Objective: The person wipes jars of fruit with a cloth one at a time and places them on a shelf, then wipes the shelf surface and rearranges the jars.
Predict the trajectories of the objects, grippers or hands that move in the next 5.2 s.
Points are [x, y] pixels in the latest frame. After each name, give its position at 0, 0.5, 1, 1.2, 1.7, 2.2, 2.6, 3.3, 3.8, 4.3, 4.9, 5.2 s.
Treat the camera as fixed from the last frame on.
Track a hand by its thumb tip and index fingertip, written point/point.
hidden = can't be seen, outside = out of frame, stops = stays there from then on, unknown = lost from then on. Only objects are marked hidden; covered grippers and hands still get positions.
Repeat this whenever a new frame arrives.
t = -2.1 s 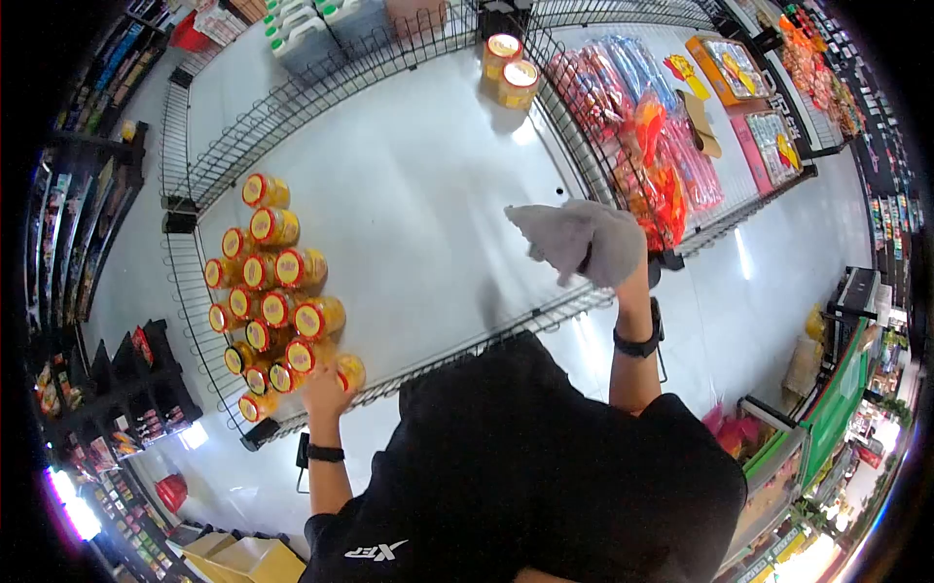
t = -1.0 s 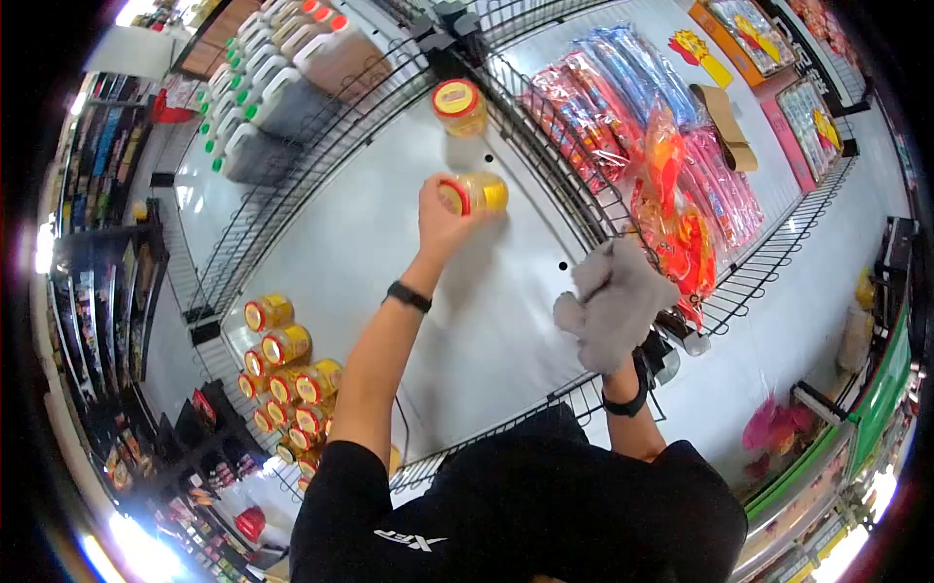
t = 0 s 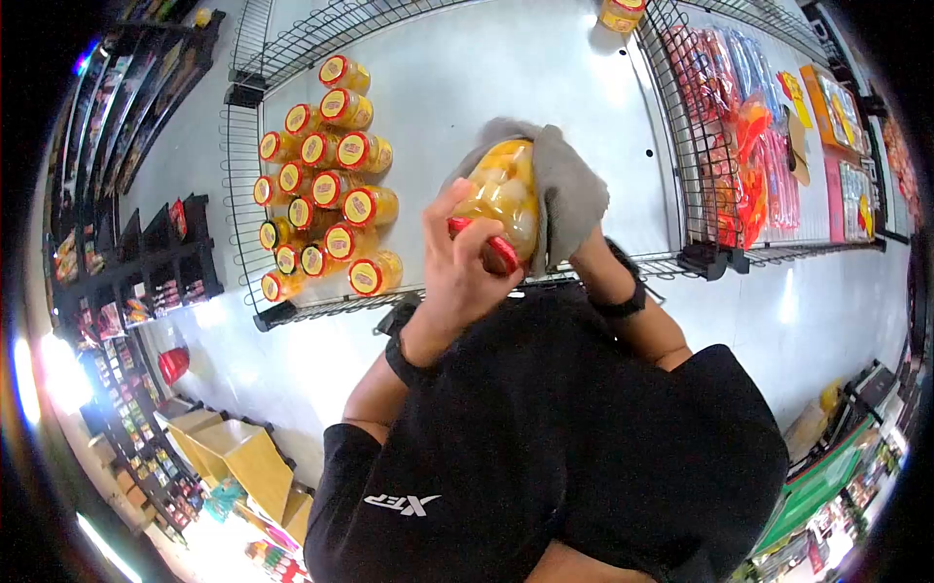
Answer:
gray cloth: [562, 189] [517, 243] [415, 239] [446, 285] [410, 288] [459, 223] [462, 258] [619, 51] [620, 3] [611, 7] [596, 80] [556, 117]
red-lidded fruit jar: [496, 204] [356, 342] [260, 330] [314, 322] [297, 301] [367, 167] [418, 97] [390, 43] [380, 37] stops
red-lidded fruit jar: [622, 13] [622, 13] [622, 13] [622, 13] [622, 13] [622, 13] [622, 13] [622, 13] hidden hidden [545, 98] [514, 153]
left hand: [517, 253]/[500, 221] [436, 306]/[439, 297] [357, 319]/[316, 265] [365, 328]/[360, 291] [389, 298]/[347, 224] [437, 245]/[414, 194] [457, 109]/[402, 80] [410, 49]/[368, 45] [396, 45]/[354, 51] [531, 138]/[534, 133] [506, 65]/[516, 70] [534, 165]/[502, 116]
right hand: [530, 173]/[524, 149] [480, 276]/[458, 196] [387, 277]/[385, 232] [403, 260]/[393, 243] [380, 243]/[382, 221] [475, 172]/[467, 174] [466, 259]/[455, 238] [596, 43]/[613, 22] [605, 10]/outside [610, 8]/[624, 7] [604, 73]/[584, 63] [546, 99]/[529, 93]

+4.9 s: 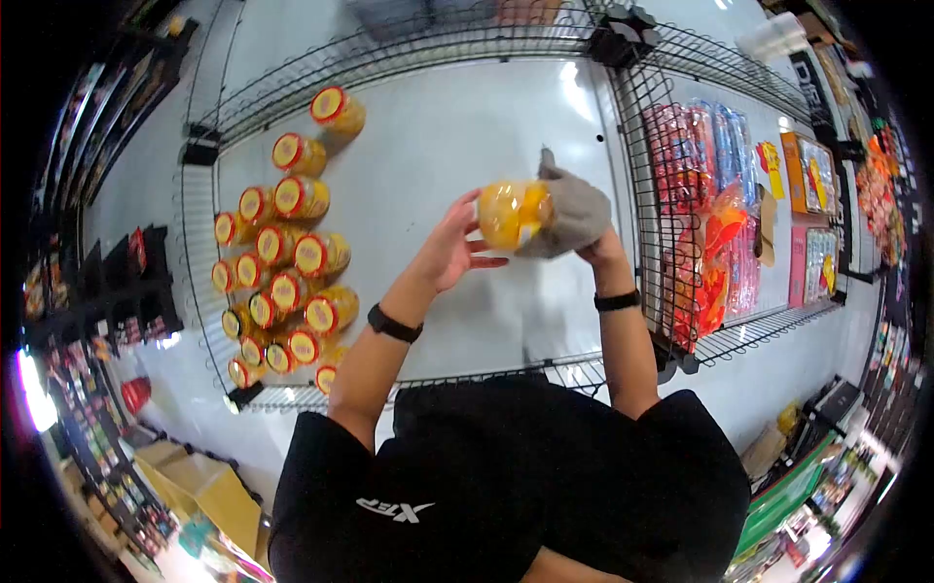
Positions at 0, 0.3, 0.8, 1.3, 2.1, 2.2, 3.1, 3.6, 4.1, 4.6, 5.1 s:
gray cloth: [572, 211] [525, 281] [504, 417] [425, 486] [398, 431] [373, 416] [558, 313] [466, 200] [413, 237] [526, 226] [397, 303]
red-lidded fruit jar: [514, 216] [479, 297] [434, 374] [398, 429] [355, 444] [367, 460] [368, 196] [340, 164] stops
left hand: [477, 208]/[487, 198] [499, 350]/[470, 285] [427, 475]/[397, 389] [395, 506]/[342, 473] [368, 498]/[301, 457] [373, 501]/[326, 480] [378, 217]/[351, 183] [349, 174]/[327, 141] [350, 217]/[335, 194] [409, 390]/[398, 394] [398, 387]/[393, 397]
right hand: [582, 205]/[561, 185] [517, 264]/[499, 248] [445, 437]/[457, 382] [386, 489]/[377, 444] [359, 448]/[367, 407] [367, 455]/[369, 412] [534, 332]/[540, 301] [453, 199]/[454, 188] [394, 265]/[389, 244] [507, 255]/[518, 227] [399, 343]/[387, 321]

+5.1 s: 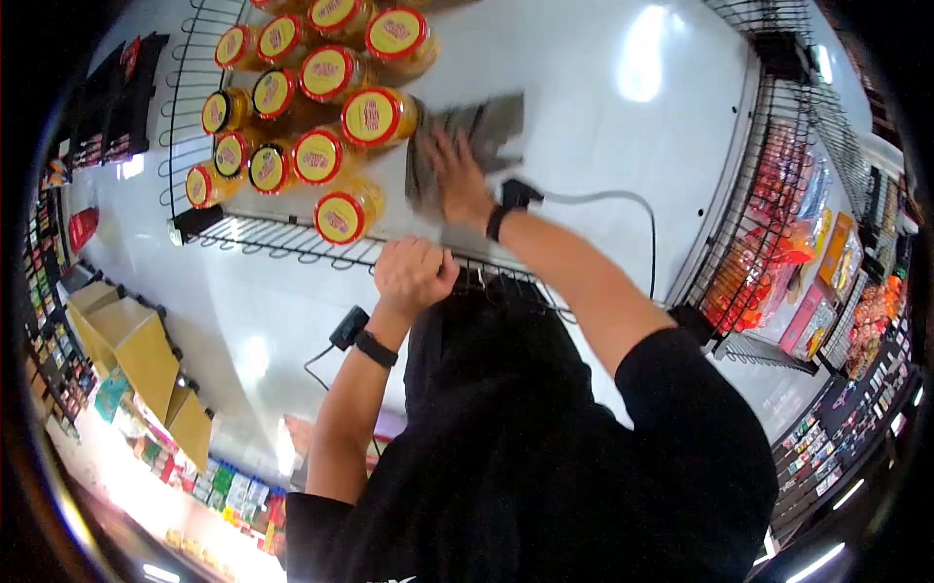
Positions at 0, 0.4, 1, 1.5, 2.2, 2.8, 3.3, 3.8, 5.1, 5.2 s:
gray cloth: [464, 146] [493, 157] outside [702, 38] [525, 212] [600, 207] [651, 206] hidden [600, 189] [600, 189]
left hand: [447, 252]/[436, 264] [417, 258]/[405, 270] [380, 251]/[370, 262] [378, 246]/[366, 264] [387, 235]/[379, 251] [389, 235]/[376, 252] [385, 240]/[373, 258] [386, 235]/[376, 252] [391, 248]/[378, 257] [403, 259]/[381, 267]
right hand: [445, 197]/[438, 163] [480, 196]/[477, 162] [564, 22]/outside [718, 16]/[707, 3] [539, 245]/[508, 232] [630, 13]/outside [653, 240]/[641, 193] [623, 60]/[648, 34] [623, 269]/[638, 247] [615, 257]/[637, 231]

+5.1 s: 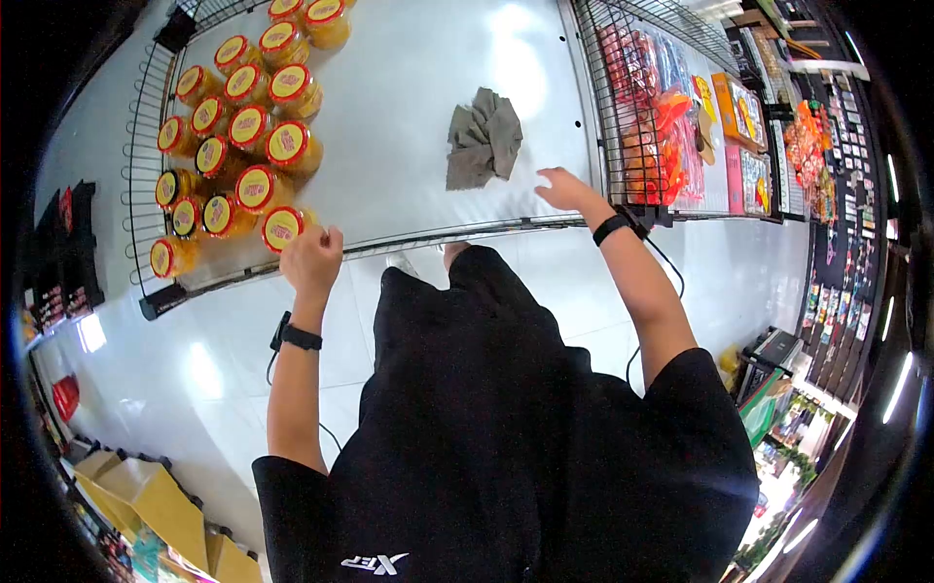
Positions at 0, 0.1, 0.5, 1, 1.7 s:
gray cloth: [483, 140] [483, 140] [422, 168] [486, 9] [481, 188]
right hand: [533, 188]/[539, 170] [522, 182]/[530, 157] [418, 220]/[406, 175] [477, 21]/[480, 8] [511, 196]/[490, 193]

